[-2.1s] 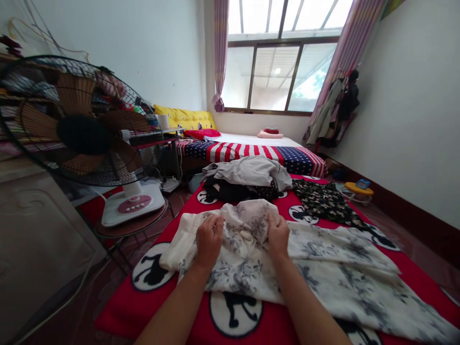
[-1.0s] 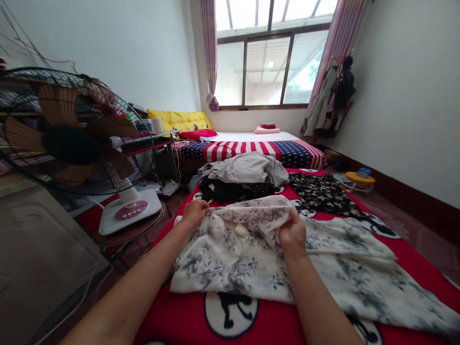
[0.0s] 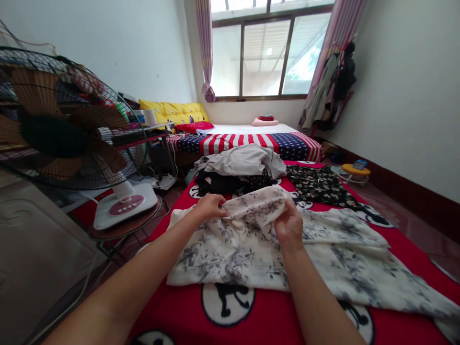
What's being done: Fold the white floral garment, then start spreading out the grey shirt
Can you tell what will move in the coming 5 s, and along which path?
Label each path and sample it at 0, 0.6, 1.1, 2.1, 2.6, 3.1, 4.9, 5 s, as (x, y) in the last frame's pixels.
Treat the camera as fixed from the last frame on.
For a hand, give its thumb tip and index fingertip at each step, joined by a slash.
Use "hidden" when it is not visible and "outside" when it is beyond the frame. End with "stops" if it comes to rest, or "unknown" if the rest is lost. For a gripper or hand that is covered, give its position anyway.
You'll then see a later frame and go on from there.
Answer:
white floral garment: (277, 249) (276, 250) (274, 239) (275, 245) (276, 246) (277, 248) (283, 248) (284, 246)
left hand: (227, 214)/(225, 205) (217, 193)/(221, 191) (204, 194)/(210, 193) (208, 220)/(220, 220) (207, 232)/(214, 232) (199, 226)/(203, 231) (268, 225)/(265, 213) unknown
right hand: (284, 200)/(286, 197) (282, 202)/(283, 199) (240, 254)/(237, 256) (235, 260)/(226, 246) (229, 260)/(223, 251) (230, 250)/(227, 253) (319, 214)/(324, 211) unknown

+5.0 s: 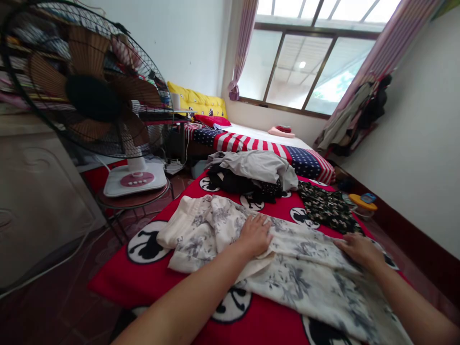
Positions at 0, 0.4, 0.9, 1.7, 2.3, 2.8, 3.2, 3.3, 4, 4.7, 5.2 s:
white floral garment: (283, 259) (291, 250) (275, 250) (276, 252) (279, 257) (261, 255) (260, 254) (261, 253) (264, 259) (219, 243) (227, 234)

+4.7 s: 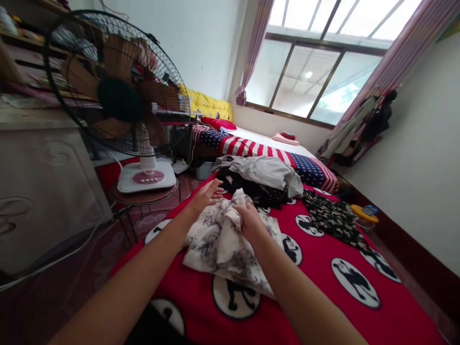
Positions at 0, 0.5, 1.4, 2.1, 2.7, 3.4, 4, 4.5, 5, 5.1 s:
white floral garment: (231, 244) (239, 236) (223, 239) (228, 240) (230, 241) (224, 239) (230, 236) (231, 238) (399, 261) (424, 249)
left hand: (219, 178)/(224, 184) (218, 187)/(219, 185) (169, 207)/(178, 203) (227, 264)/(231, 248) (203, 231)/(199, 223) (183, 213)/(185, 209) (237, 274)/(242, 239) (262, 299)/(265, 256) (260, 261)/(259, 241) (257, 258)/(257, 239)
right hand: (233, 206)/(237, 200) (205, 219)/(208, 207) (261, 233)/(266, 227) (268, 234)/(273, 228) (267, 236)/(271, 230) (266, 236)/(271, 230) (271, 236)/(276, 232) (272, 241)/(270, 234) (430, 221)/(426, 213) (430, 202)/(427, 194)

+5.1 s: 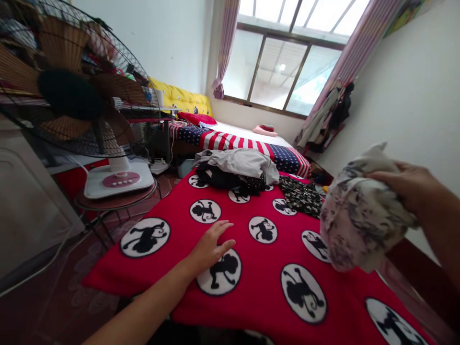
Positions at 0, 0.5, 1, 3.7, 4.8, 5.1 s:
white floral garment: (363, 211) (265, 233) (260, 238) (301, 193) (305, 195) (305, 195)
grey shirt: (241, 163) (241, 163) (241, 163) (241, 163) (241, 163) (256, 157)
left hand: (235, 240)/(235, 224) (214, 220)/(213, 212) (217, 220)/(215, 210) unknown
right hand: (364, 173)/(363, 167) (219, 250)/(216, 229) (259, 272)/(253, 266) (324, 201)/(331, 198) (290, 216)/(289, 211) (292, 215)/(290, 211)

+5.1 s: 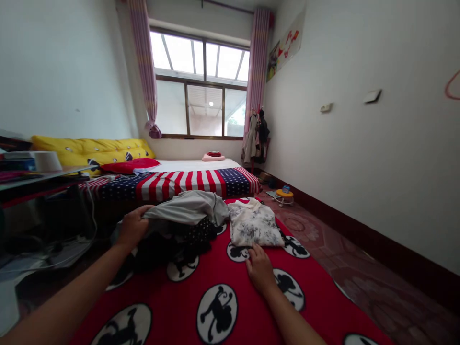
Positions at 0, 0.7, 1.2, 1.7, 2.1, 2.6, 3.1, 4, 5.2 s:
grey shirt: (188, 208) (200, 265) (200, 270) (199, 268) (194, 299) (264, 250) (262, 326) outside outside
left hand: (150, 218)/(157, 209) outside outside outside outside outside outside/(108, 341) outside/(129, 326) outside
right hand: (249, 258)/(247, 251) (243, 289)/(247, 272) (243, 295)/(246, 278) (245, 295)/(246, 280) unknown

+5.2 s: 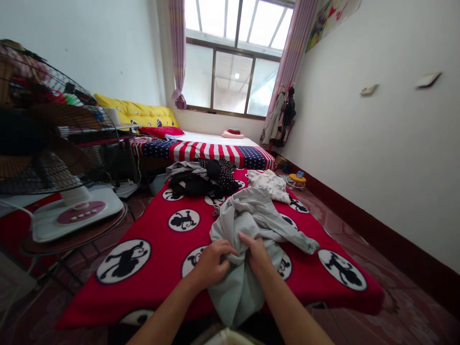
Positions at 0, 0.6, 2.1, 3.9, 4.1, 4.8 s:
grey shirt: (250, 240) (273, 245) (248, 235) (216, 236) (215, 237) (221, 229)
left hand: (225, 262)/(240, 258) (228, 239)/(230, 223) (175, 214)/(168, 205) (206, 213)/(209, 201) (222, 210)/(228, 196) (172, 177)/(169, 178)
right hand: (241, 231)/(242, 227) (323, 230)/(320, 230) (292, 208)/(296, 211) (260, 243)/(260, 233) (259, 247)/(254, 245) (329, 220)/(334, 217)

